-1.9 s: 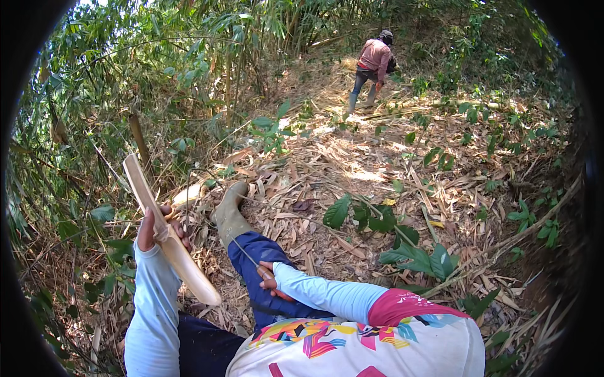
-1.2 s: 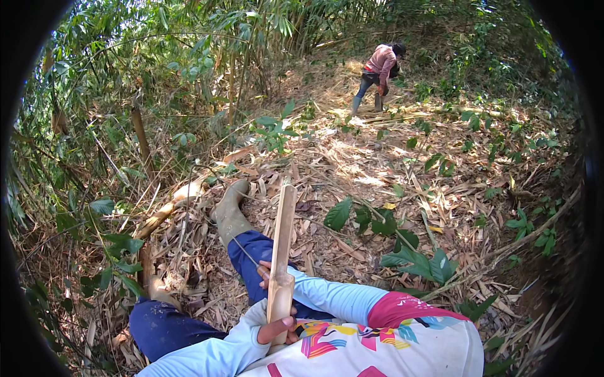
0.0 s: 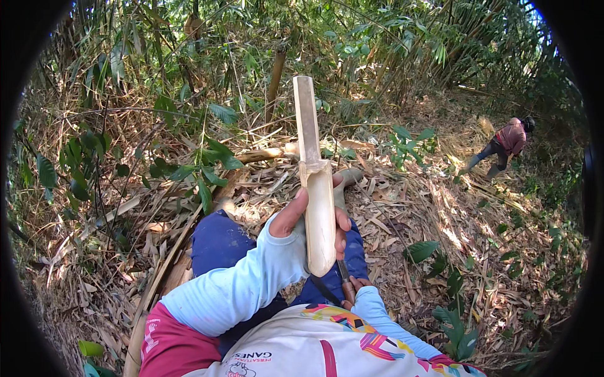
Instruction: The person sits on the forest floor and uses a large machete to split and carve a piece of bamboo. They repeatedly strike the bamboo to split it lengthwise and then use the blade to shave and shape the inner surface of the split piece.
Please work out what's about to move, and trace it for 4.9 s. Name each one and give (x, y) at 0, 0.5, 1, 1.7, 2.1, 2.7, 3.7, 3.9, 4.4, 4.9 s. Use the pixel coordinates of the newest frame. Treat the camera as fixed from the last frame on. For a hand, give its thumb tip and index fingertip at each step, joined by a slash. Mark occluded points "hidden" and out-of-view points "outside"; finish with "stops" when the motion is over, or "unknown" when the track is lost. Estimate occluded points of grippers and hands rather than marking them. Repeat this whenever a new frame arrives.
carved split bamboo piece: (315, 173) (321, 171) (337, 185) (337, 182) (337, 182) (343, 183) (350, 194) (356, 207) (368, 235) (377, 243)
machete with wooden handle: (342, 268) (346, 273) (350, 287) (351, 283) (351, 283) (351, 280) (361, 245) (421, 208) (436, 182) (407, 175)
left hand: (297, 186)/(336, 181) (302, 196)/(349, 185) (296, 196)/(356, 238) (294, 200)/(349, 193) (295, 202)/(350, 193) (310, 209)/(349, 197) (319, 215)/(356, 213) (326, 226)/(360, 230) (341, 242)/(364, 256) (344, 251)/(361, 273)
right hand: (345, 304)/(355, 276) (343, 305)/(359, 279) (352, 305)/(362, 285) (351, 301)/(357, 280) (354, 299)/(359, 278) (353, 298)/(357, 278) (363, 280)/(366, 273) (399, 264)/(403, 243) (432, 249)/(423, 242) (419, 243)/(416, 241)

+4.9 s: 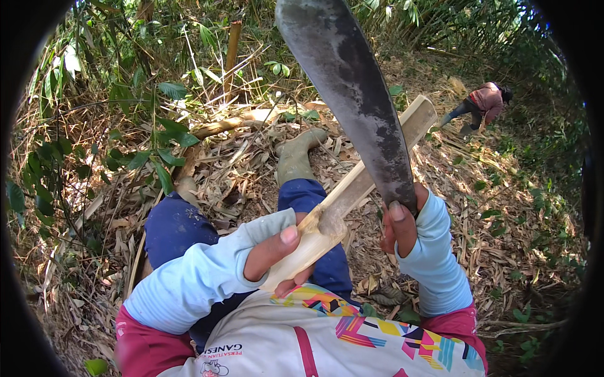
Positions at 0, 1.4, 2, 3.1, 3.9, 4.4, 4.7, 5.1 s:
carved split bamboo piece: (335, 212) (341, 216) (340, 214) (339, 212) (334, 212) (327, 219) (327, 220) (333, 194)
machete with wooden handle: (368, 127) (332, 145) (343, 136) (347, 134) (331, 134) (297, 180) (296, 173) (431, 151)
left hand: (291, 228)/(323, 248) (304, 231)/(302, 266) (306, 231)/(305, 258) (304, 223)/(324, 252) (294, 219)/(322, 259) (292, 218)/(323, 257) (291, 217)/(327, 254) (298, 230)/(315, 244)
right hand: (390, 208)/(387, 206) (377, 215)/(386, 214) (377, 212)/(385, 213) (372, 215)/(381, 218) (374, 216)/(381, 219) (362, 228)/(372, 223) (361, 230)/(370, 227) (372, 209)/(381, 192)

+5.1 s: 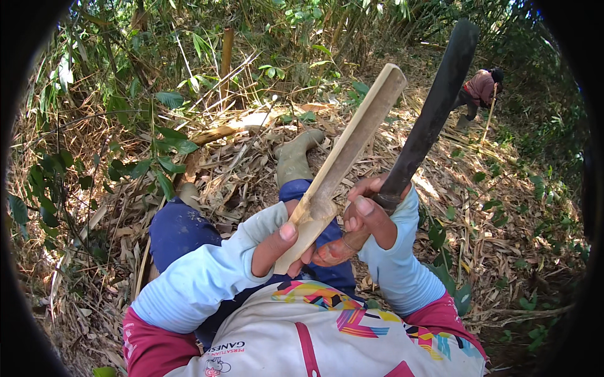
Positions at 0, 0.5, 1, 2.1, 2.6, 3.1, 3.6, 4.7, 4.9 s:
carved split bamboo piece: (326, 188) (323, 209) (328, 205) (199, 118) (187, 106) (183, 103) (152, 107) (183, 130) (194, 138)
machete with wooden handle: (418, 141) (367, 149) (368, 140) (323, 204) (314, 213) (314, 214) (315, 214) (346, 148) (366, 123)
left hand: (292, 223)/(312, 238) (309, 248)/(327, 219) (305, 240)/(314, 227) (233, 130)/(216, 134) (219, 116)/(204, 119) (215, 111)/(203, 113) (165, 97)/(166, 100) (179, 124)/(188, 124) (189, 134)/(200, 134)
right hand: (364, 201)/(373, 185) (338, 210)/(340, 189) (340, 197)/(346, 178) (320, 232)/(325, 222) (314, 241)/(316, 230) (314, 240)/(316, 231) (315, 240)/(316, 230) (323, 195)/(329, 175) (327, 186)/(338, 155)

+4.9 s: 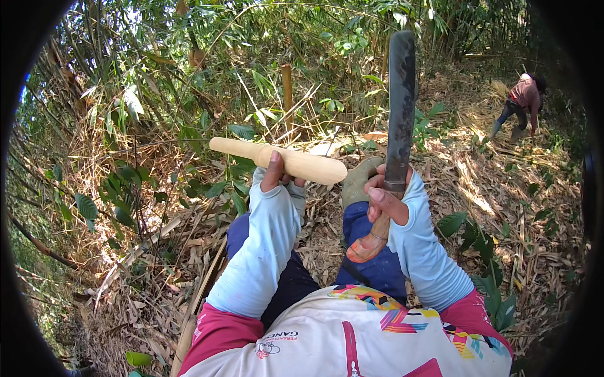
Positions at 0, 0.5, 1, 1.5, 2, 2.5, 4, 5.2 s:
carved split bamboo piece: (274, 158) (282, 165) (276, 172) (366, 212) (354, 247) (331, 242) (362, 214) (365, 219)
machete with wooden handle: (399, 141) (400, 138) (420, 136) (433, 127) (427, 157) (420, 211) (336, 241) (338, 246)
left hand: (270, 154)/(278, 156) (278, 165)/(282, 158) (279, 176)/(273, 164) (358, 231)/(354, 236) (387, 219)/(384, 202) (367, 193)/(369, 186) (383, 261)/(368, 220) (385, 263)/(371, 226)
right hand: (372, 191)/(382, 169) (370, 201)/(378, 174) (365, 212)/(385, 180) (395, 201)/(409, 172) (407, 223)/(416, 191) (404, 289)/(400, 242) (407, 219)/(406, 211) (407, 220)/(413, 214)

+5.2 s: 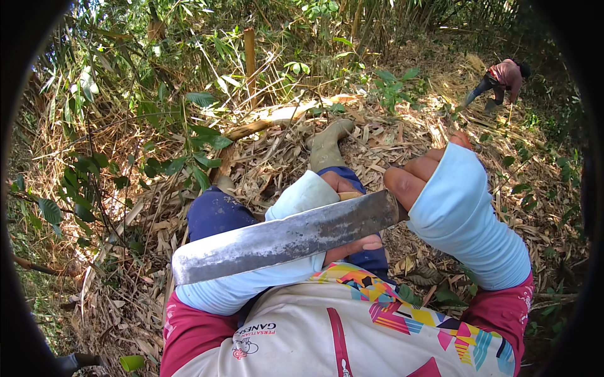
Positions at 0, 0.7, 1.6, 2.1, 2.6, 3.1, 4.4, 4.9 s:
carved split bamboo piece: (349, 196) (351, 196) (319, 228) (283, 279) (280, 279) (289, 204) (288, 238) (278, 236)
machete with wooden handle: (316, 229) (319, 230) (311, 197) (269, 203) (259, 198) (274, 130) (350, 128) (347, 135)
left hand: (376, 248)/(356, 204) (377, 252)/(356, 203) (363, 234)/(350, 196) (340, 227)/(325, 187) (333, 215)/(314, 178) (320, 197)/(301, 185) (303, 190)/(269, 161) (279, 181)/(261, 154)
right hand: (399, 195)/(407, 189) (402, 198)/(409, 192) (403, 187)/(401, 172) (361, 189)/(362, 177) (349, 182)/(350, 171) (361, 158)/(358, 140) (366, 192)/(375, 181) (364, 201)/(373, 189)

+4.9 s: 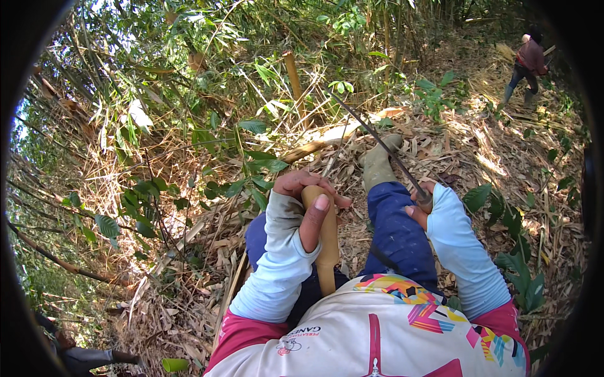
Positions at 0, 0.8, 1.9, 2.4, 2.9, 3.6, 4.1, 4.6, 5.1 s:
carved split bamboo piece: (327, 245) (319, 244) (312, 258) (308, 246) (294, 257) (306, 265) (365, 240) (280, 187) (285, 190)
machete with wooden handle: (389, 152) (388, 155) (399, 172) (382, 169) (376, 172) (372, 182) (370, 176) (377, 170) (365, 175)
left hand: (326, 199)/(310, 177) (309, 189)/(290, 181) (290, 181)/(297, 175) (292, 191)/(287, 183) (265, 182)/(260, 185) (299, 223)/(280, 192) (359, 265)/(362, 228) (283, 179)/(249, 164) (272, 174)/(258, 166)
right hand: (409, 213)/(417, 201) (409, 215)/(417, 202) (409, 222)/(416, 209) (392, 217)/(396, 202) (387, 218)/(391, 202) (387, 226)/(391, 211) (382, 230)/(386, 214) (377, 228)/(380, 211) (358, 245)/(368, 226)

